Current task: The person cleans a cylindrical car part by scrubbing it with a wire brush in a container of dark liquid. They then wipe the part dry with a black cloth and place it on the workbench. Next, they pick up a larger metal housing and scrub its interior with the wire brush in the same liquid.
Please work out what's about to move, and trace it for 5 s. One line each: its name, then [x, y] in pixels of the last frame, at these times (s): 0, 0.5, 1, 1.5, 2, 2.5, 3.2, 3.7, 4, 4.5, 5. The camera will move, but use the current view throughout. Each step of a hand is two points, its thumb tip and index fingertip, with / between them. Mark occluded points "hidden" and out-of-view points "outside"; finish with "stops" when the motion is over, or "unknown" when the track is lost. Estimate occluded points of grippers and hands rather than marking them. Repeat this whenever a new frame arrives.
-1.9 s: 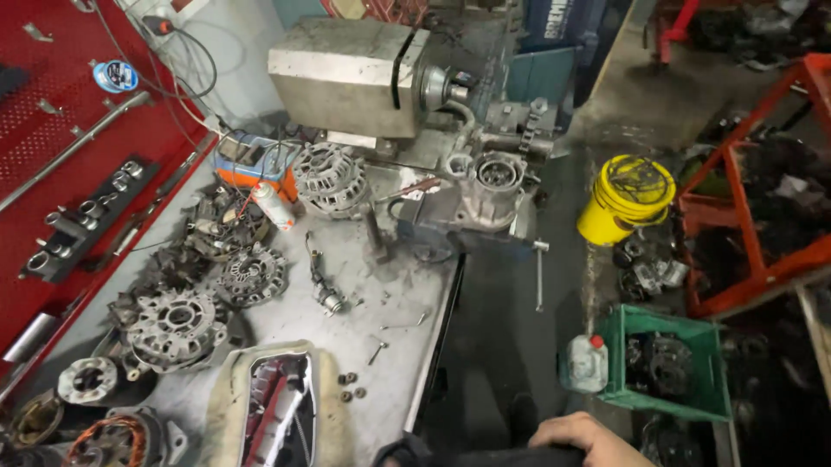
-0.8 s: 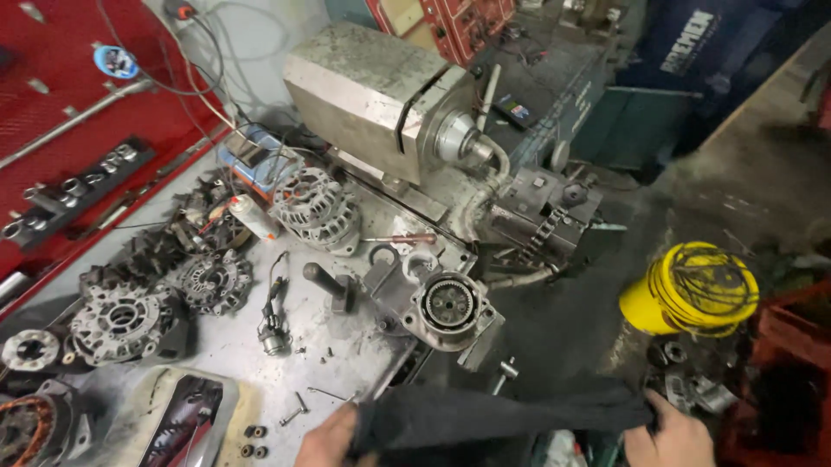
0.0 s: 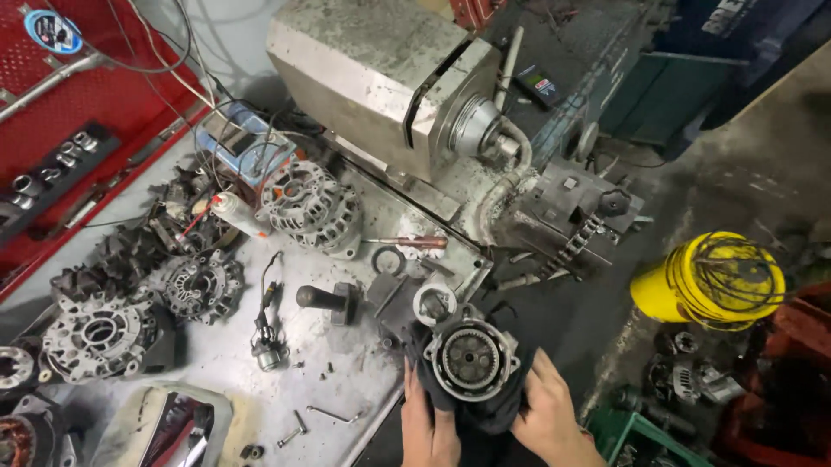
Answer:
black cloth: [483, 405] [502, 386] [539, 372] [494, 370] [498, 371] [501, 375] [482, 381] [467, 372] [477, 398] [472, 387] [481, 388]
left hand: [446, 391]/[430, 348] [452, 403]/[428, 360] [451, 445]/[420, 395] [472, 422]/[438, 371] [473, 424]/[441, 374] [448, 415]/[426, 376] [439, 424]/[407, 382] [438, 416]/[392, 372] [435, 419]/[392, 375] [433, 416]/[395, 372] [437, 407]/[406, 361]
right hand: [503, 390]/[508, 351] [512, 415]/[510, 361] [555, 399]/[562, 365] [526, 405]/[496, 354] [532, 391]/[494, 346] [534, 403]/[508, 354] [495, 419]/[467, 332] [472, 409]/[450, 320] [478, 411]/[471, 316] [479, 406]/[469, 315] [449, 438]/[485, 352]

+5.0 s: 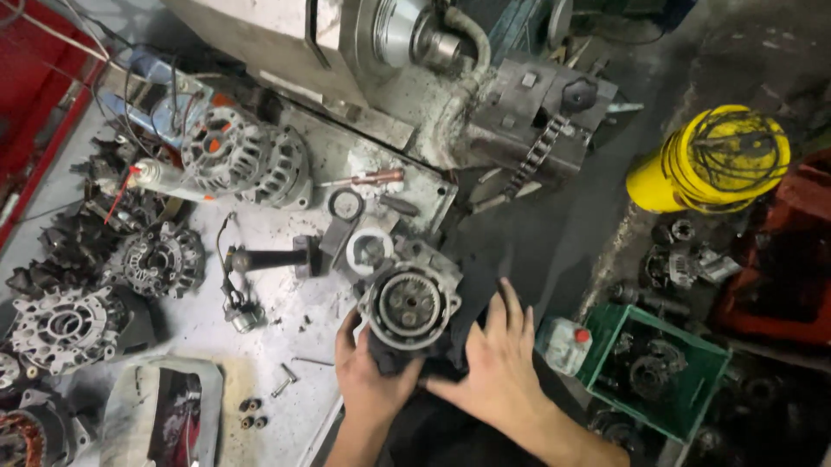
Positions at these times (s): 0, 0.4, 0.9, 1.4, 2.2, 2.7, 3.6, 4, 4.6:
black cloth: [457, 331] [451, 326] [452, 334] [451, 321] [437, 322] [457, 321] [498, 402] outside outside
left hand: [418, 354]/[376, 317] [413, 347]/[379, 307] [413, 344]/[380, 304] [412, 336]/[379, 299] [426, 336]/[406, 290] [442, 326]/[365, 283] [450, 466]/[450, 427] outside outside
right hand: [429, 385]/[455, 295] [429, 362]/[458, 281] [439, 377]/[466, 292] [435, 359]/[463, 271] [396, 384]/[449, 272] [413, 401]/[459, 294] [532, 441]/[525, 406] [529, 449]/[507, 430] outside/[441, 444]

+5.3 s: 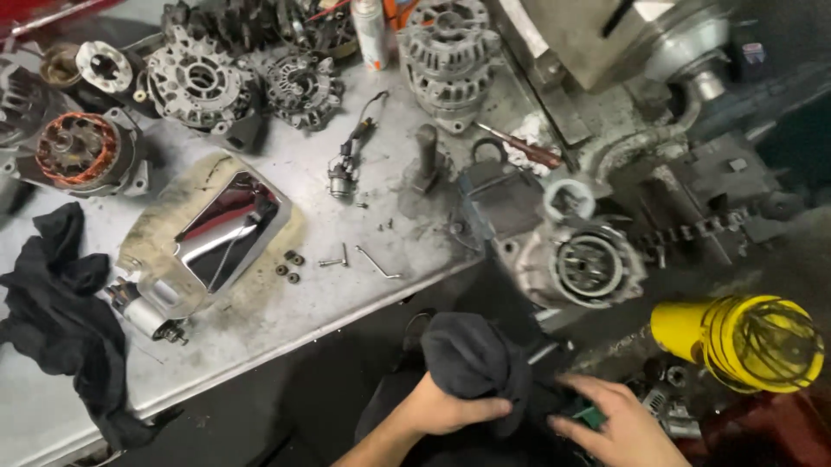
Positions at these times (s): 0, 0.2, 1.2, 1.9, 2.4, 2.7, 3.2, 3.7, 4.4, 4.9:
black cloth: [478, 363] [503, 383] [491, 377] [380, 437] [213, 460] [50, 451] outside stops
metal starter motor housing: [574, 259] [574, 259] [574, 259] [574, 259] [574, 259] [574, 259] [574, 259] [586, 284] [582, 278] [585, 276]
steel vise handle: [543, 353] [543, 353] [543, 353] [543, 353] [543, 353] [543, 353] [543, 353] [543, 353] [534, 372] [515, 364]
left hand: [500, 411]/[497, 365] [513, 440]/[515, 384] [479, 419]/[488, 402] [385, 443]/[376, 404] outside/[204, 449] [61, 463]/[30, 459] [208, 375]/[183, 352] [358, 357]/[359, 316] [534, 398]/[497, 394] [490, 376]/[476, 371]
right hand: [552, 416]/[554, 376] [588, 428]/[575, 376] [539, 382]/[533, 358] outside/[394, 410] [274, 463]/[261, 435] [278, 455]/[271, 431] [459, 391]/[461, 366] [550, 303]/[653, 272] [551, 294]/[632, 266] [554, 292]/[633, 267]

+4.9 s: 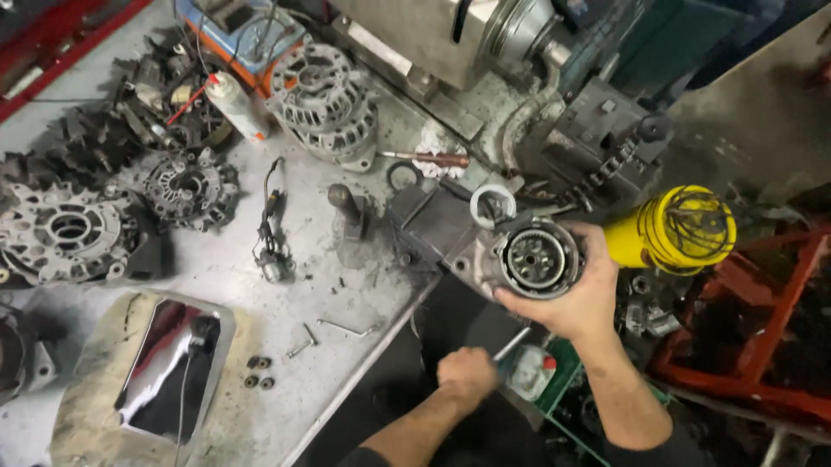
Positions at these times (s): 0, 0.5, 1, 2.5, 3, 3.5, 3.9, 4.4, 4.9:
metal starter motor housing: [522, 257] [523, 267] [493, 319] outside [75, 429] [100, 422] [98, 427] [100, 431] [107, 426]
wire brush with looped handle: [186, 379] [186, 379] [186, 379] [202, 423] [207, 415] [223, 372] [226, 363] [209, 391] [216, 392]
left hand: [493, 372]/[479, 373] [439, 369]/[428, 362] [373, 341]/[366, 315] outside [40, 466]/outside [69, 462]/[40, 466] [73, 465]/outside outside [82, 458]/outside
right hand: [502, 287]/[557, 231] [507, 297]/[562, 241] [485, 367]/[517, 268] [166, 452]/[167, 448] [188, 432]/[184, 421] [152, 398]/[164, 371] [122, 396]/[127, 380] [96, 423]/[93, 404] [110, 426]/[106, 410]

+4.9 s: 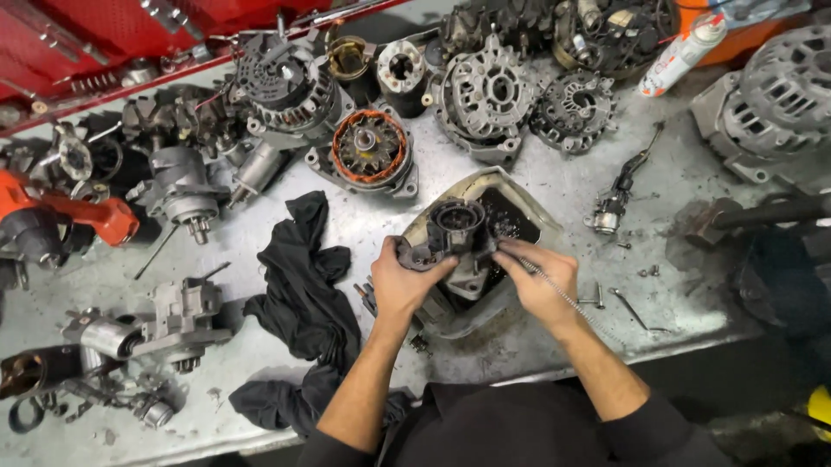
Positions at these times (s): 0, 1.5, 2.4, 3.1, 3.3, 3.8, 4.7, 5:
metal starter motor housing: [454, 246] [455, 249] [461, 246] [456, 246] [452, 253] [449, 251] [478, 263] [483, 264]
wire brush with looped handle: [551, 285] [564, 269] [572, 277] [540, 294] [518, 307] [569, 261] [564, 204] [539, 220]
left hand: [451, 259]/[407, 245] [414, 239]/[406, 242] [418, 243]/[405, 238] [414, 242]/[404, 244] [410, 242]/[398, 241] [407, 247]/[400, 248] [440, 275]/[433, 255] [453, 286]/[444, 263]
right hand: [500, 255]/[504, 241] [513, 258]/[518, 242] [507, 278]/[510, 265] [485, 284]/[486, 277] [480, 293]/[477, 284] [510, 249]/[513, 241] [521, 226]/[527, 212] [515, 226]/[520, 216]

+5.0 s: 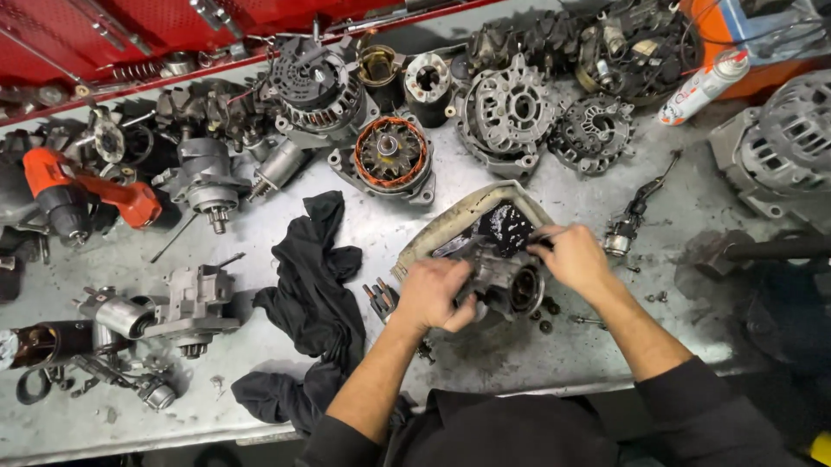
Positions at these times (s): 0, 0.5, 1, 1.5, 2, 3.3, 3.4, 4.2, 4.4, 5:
metal starter motor housing: [499, 280] [501, 278] [495, 287] [495, 290] [498, 286] [476, 253] [473, 251] [470, 266] [466, 257] [469, 273]
wire brush with looped handle: [556, 241] [558, 241] [526, 240] [512, 246] [517, 240] [579, 202] [566, 205] [534, 265] [522, 279] [570, 284]
left hand: [468, 300]/[461, 276] [478, 312]/[470, 285] [478, 313]/[470, 286] [477, 312]/[470, 288] [477, 315]/[469, 291] [464, 280]/[448, 255] [461, 280]/[447, 254] [448, 299]/[445, 272] stops
right hand: [531, 245]/[537, 235] [524, 252]/[526, 242] [492, 250]/[495, 240] [491, 258]/[498, 246] [497, 261]/[504, 249] [534, 222]/[539, 216] [527, 224]/[532, 217] [500, 271]/[504, 262] [494, 279]/[499, 271] [512, 281]/[518, 272]

